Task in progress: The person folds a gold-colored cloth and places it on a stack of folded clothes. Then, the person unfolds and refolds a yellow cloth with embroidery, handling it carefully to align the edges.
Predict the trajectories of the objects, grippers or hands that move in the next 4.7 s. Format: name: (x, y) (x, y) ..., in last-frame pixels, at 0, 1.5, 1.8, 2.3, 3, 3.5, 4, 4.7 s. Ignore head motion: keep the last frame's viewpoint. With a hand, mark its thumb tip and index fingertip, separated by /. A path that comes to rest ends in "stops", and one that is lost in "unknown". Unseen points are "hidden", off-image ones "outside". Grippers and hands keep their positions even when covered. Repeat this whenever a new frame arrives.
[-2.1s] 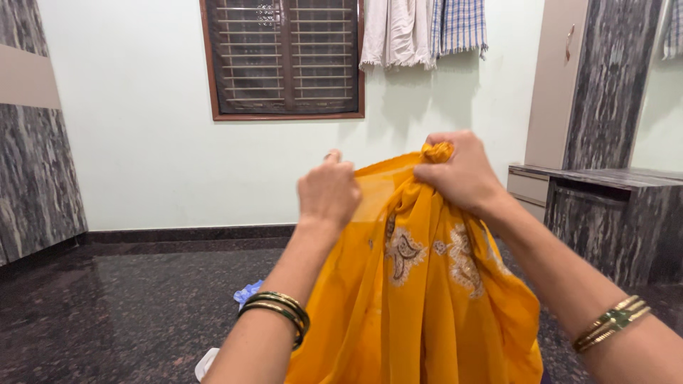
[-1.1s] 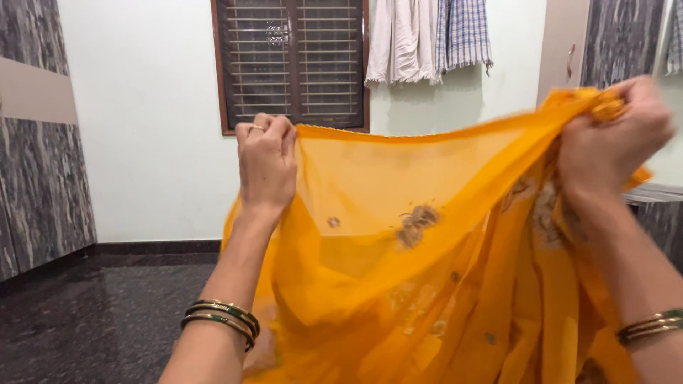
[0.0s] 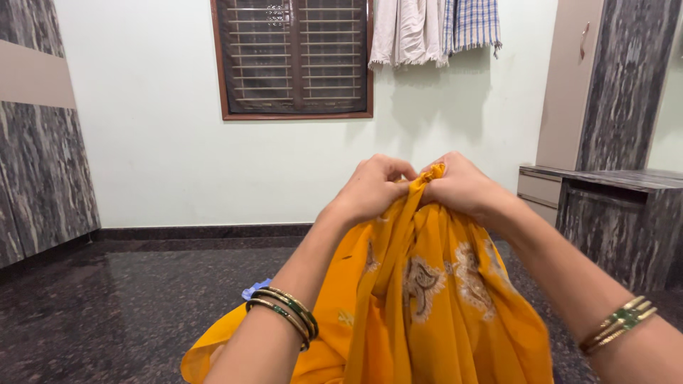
yellow embroidered cloth: (418, 299) (418, 301) (413, 296) (426, 282) (419, 275) (424, 295) (415, 304) (427, 282)
left hand: (408, 186)/(408, 182) (390, 181)/(395, 192) (415, 171)/(426, 183) (345, 184)/(349, 178) (290, 160)/(288, 164) (385, 155)/(362, 156) (395, 190)/(377, 173) (290, 208)/(297, 212)
right hand: (428, 195)/(420, 192) (469, 183)/(479, 187) (423, 181)/(420, 175) (462, 159)/(465, 167) (501, 155)/(497, 160) (413, 195)/(400, 176) (417, 182)/(414, 183) (448, 151)/(442, 159)

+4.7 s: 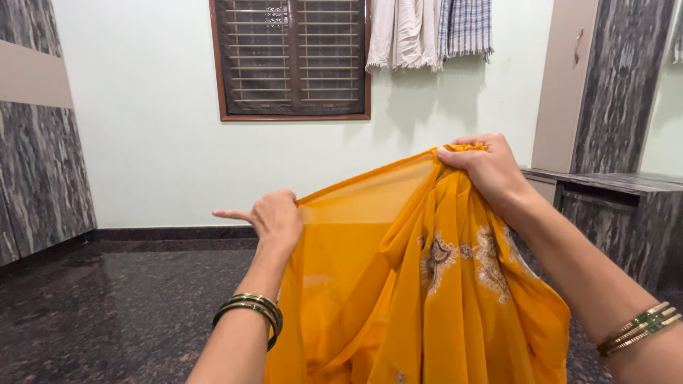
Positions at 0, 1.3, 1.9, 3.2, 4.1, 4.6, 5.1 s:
yellow embroidered cloth: (422, 279) (417, 280) (415, 261) (437, 292) (426, 297) (434, 284) (422, 285)
left hand: (286, 208)/(294, 212) (321, 186)/(323, 177) (263, 133)/(257, 112) (372, 215)/(376, 199) (410, 179)/(404, 176) (351, 233)/(348, 225) (295, 200)/(302, 206)
right hand: (440, 151)/(435, 159) (424, 160)/(416, 163) (505, 127)/(502, 130) (423, 162)/(434, 159) (411, 171)/(428, 163) (448, 149)/(461, 153) (510, 147)/(526, 162)

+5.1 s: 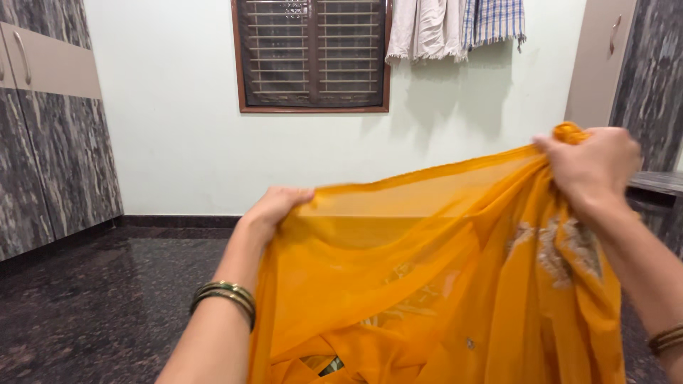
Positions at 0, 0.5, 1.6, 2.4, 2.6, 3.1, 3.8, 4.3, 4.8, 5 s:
yellow embroidered cloth: (443, 279) (443, 292) (451, 296) (451, 294) (433, 316) (430, 353) (417, 383) outside outside outside
left hand: (315, 190)/(321, 197) (441, 168)/(449, 170) (442, 153)/(452, 157) (291, 196)/(291, 188) (268, 189)/(271, 186) (379, 244)/(378, 248) (415, 327)/(413, 325) (432, 311)/(431, 301) (406, 310)/(403, 311) (397, 310)/(401, 310)
right hand: (541, 139)/(558, 155) (449, 179)/(440, 172) (446, 182)/(435, 166) (468, 180)/(468, 177) (441, 236)/(423, 225) (443, 230)/(472, 193) (417, 321)/(420, 313) (441, 312)/(446, 305) (412, 310)/(415, 301) (407, 312)/(410, 302)

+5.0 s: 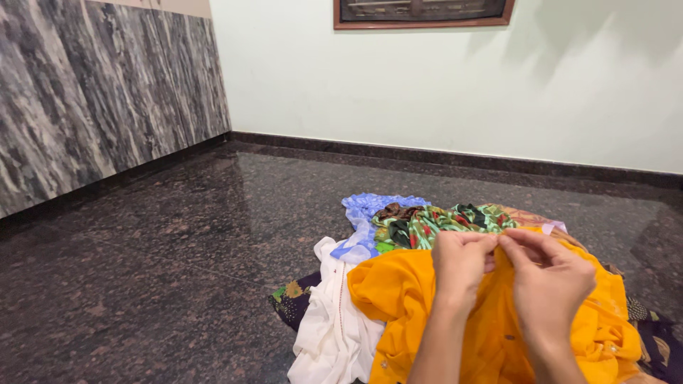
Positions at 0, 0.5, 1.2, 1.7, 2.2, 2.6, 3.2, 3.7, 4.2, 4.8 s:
yellow embroidered cloth: (494, 311) (478, 315) (481, 296) (456, 269) (443, 275) (432, 271) (485, 188) (522, 169) (475, 244) (492, 250)
left hand: (493, 237)/(497, 238) (476, 246)/(480, 250) (423, 174)/(424, 172) (455, 104)/(455, 107) (458, 118)/(461, 116) (436, 97)/(439, 95) (293, 51)/(288, 48) (299, 51)/(296, 49) (491, 139)/(492, 139) (509, 94)/(510, 96)
right hand: (506, 239)/(512, 230) (489, 254)/(503, 241) (513, 323)/(516, 316) (310, 313)/(305, 297) (454, 195)/(476, 176) (443, 229)/(462, 225) outside outside (552, 175)/(539, 167) (522, 178)/(519, 173)

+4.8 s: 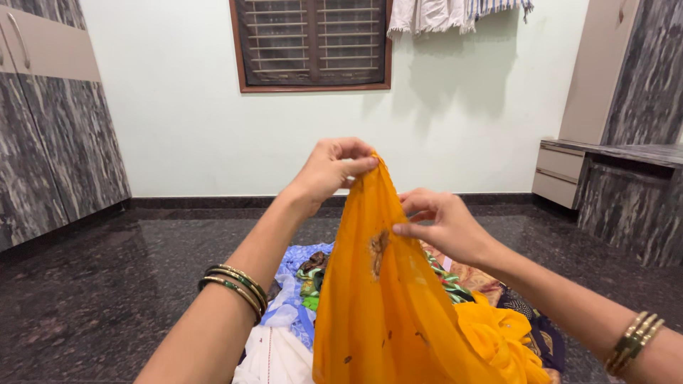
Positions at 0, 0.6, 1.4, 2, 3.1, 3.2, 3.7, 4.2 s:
yellow embroidered cloth: (386, 299) (377, 295) (373, 294) (365, 303) (380, 297) (381, 295) (408, 288) (402, 309)
left hand: (374, 160)/(376, 160) (321, 138)/(323, 138) (283, 139)/(284, 138) (312, 131)/(314, 132) (286, 158)/(287, 160) (286, 158)/(287, 161) (270, 154)/(274, 153) (401, 191)/(397, 195)
right hand: (397, 228)/(395, 224) (410, 252)/(408, 249) (431, 238)/(430, 234) (399, 277)/(389, 263) (440, 210)/(443, 212) (439, 210)/(444, 205) (424, 188)/(417, 198) (391, 192)/(388, 200)

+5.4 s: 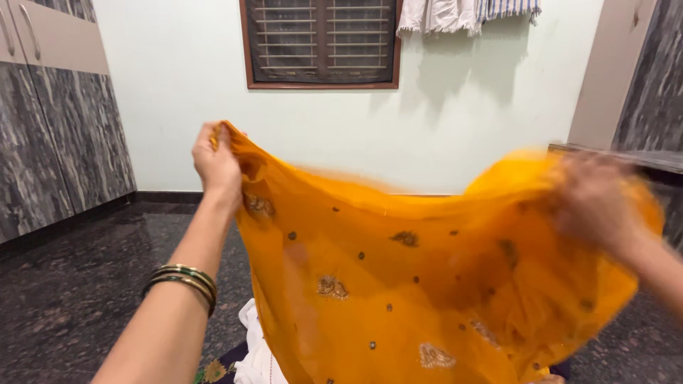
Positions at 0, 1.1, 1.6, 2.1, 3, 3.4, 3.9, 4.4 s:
yellow embroidered cloth: (411, 279) (378, 294) (380, 300) (381, 291) (391, 287) (400, 310) (373, 295) (388, 251)
left hand: (221, 124)/(232, 128) (352, 132)/(355, 137) (336, 134)/(338, 138) (299, 139)/(302, 149) (281, 158)/(285, 160) (396, 197)/(385, 206) (282, 118)/(290, 122) (206, 119)/(216, 129)
right hand: (556, 210)/(549, 197) (419, 245)/(407, 235) (409, 279)/(415, 274) (452, 232)/(448, 228) (450, 197)/(449, 203) (389, 186)/(386, 198) (424, 311)/(418, 301) (541, 153)/(541, 142)

